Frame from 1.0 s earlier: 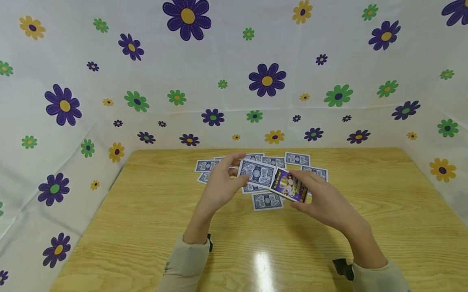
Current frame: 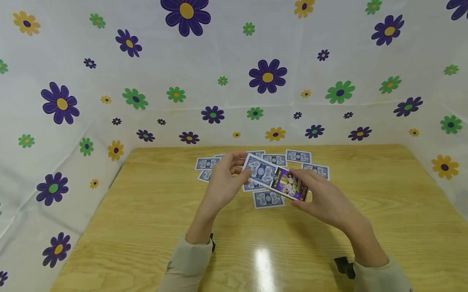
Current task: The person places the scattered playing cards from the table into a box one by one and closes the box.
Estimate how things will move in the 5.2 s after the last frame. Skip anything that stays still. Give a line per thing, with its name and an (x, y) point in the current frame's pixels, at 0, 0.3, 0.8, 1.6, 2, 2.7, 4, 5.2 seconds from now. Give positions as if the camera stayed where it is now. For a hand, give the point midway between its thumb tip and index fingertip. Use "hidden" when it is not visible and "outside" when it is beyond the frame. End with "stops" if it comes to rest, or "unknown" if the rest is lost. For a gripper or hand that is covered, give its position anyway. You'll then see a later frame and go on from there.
purple card box: (290, 184) (291, 184) (291, 181) (293, 180) (293, 180) (294, 180) (295, 180) (297, 178)
blue-backed playing card: (260, 170) (262, 169) (264, 168) (269, 167) (273, 169) (276, 169) hidden hidden
left hand: (242, 163) (242, 162) (243, 160) (247, 163) (252, 167) (256, 172) (261, 180) (252, 183)
right hand: (281, 185) (280, 183) (281, 181) (283, 179) (282, 180) (284, 180) (285, 179) (287, 178)

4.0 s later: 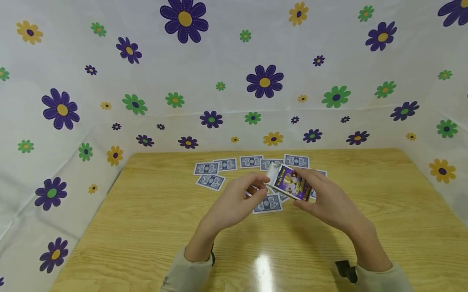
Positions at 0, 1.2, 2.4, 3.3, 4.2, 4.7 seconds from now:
blue-backed playing card: (267, 204) (267, 204) (261, 208) (260, 210) (261, 212) (262, 213)
left hand: (259, 184) (251, 187) (247, 202) stops

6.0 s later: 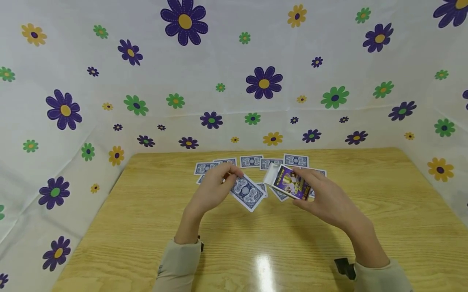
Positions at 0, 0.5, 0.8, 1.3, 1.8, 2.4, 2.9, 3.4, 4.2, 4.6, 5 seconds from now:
blue-backed playing card: (247, 192) (249, 179) (249, 175) (252, 171) (253, 171) (255, 173) (255, 174) (257, 175) stops

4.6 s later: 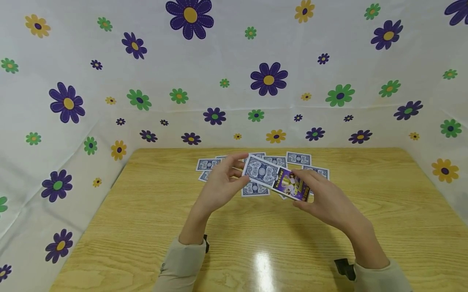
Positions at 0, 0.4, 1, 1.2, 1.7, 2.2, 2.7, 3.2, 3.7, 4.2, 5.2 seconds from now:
blue-backed playing card: (262, 170) (263, 170) (264, 171) (264, 171) (265, 172) (268, 171) (269, 173) (270, 174) (273, 176) (274, 176) hidden
left hand: (242, 166) (242, 167) (244, 168) (244, 168) (244, 168) (245, 170) (247, 171) (248, 173) (255, 177) (258, 177) (264, 183)

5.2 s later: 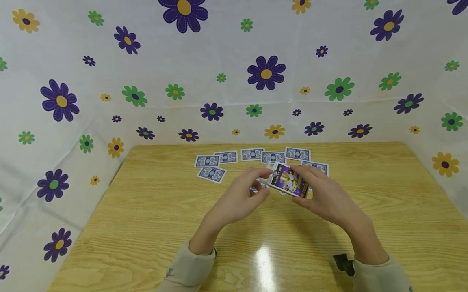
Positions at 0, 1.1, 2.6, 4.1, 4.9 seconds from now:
purple card box: (290, 180) (292, 177) (305, 173) (300, 175) (298, 177)
left hand: (262, 179) (247, 170) (212, 171) (200, 161) (201, 164)
right hand: (281, 181) (282, 178) (295, 172) (290, 174) (289, 175)

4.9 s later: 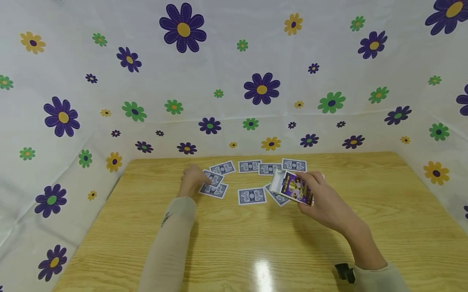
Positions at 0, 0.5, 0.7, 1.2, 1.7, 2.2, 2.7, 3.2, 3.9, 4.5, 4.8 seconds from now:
purple card box: (295, 188) (296, 188) (296, 188) (296, 188) (295, 189) (287, 176) (284, 185) (281, 188) stops
blue-backed playing card: (211, 178) (214, 179) (213, 178) (212, 177) (225, 173) (236, 162) (243, 167) (246, 175) (250, 179) stops
left hand: (199, 176) (204, 173) (204, 175) (202, 169) (212, 165) (218, 157) (225, 162) (229, 169) (228, 169) (225, 167) (224, 166)
right hand: (286, 186) (287, 186) (287, 186) (287, 186) (286, 186) (277, 176) (274, 183) (271, 186) stops

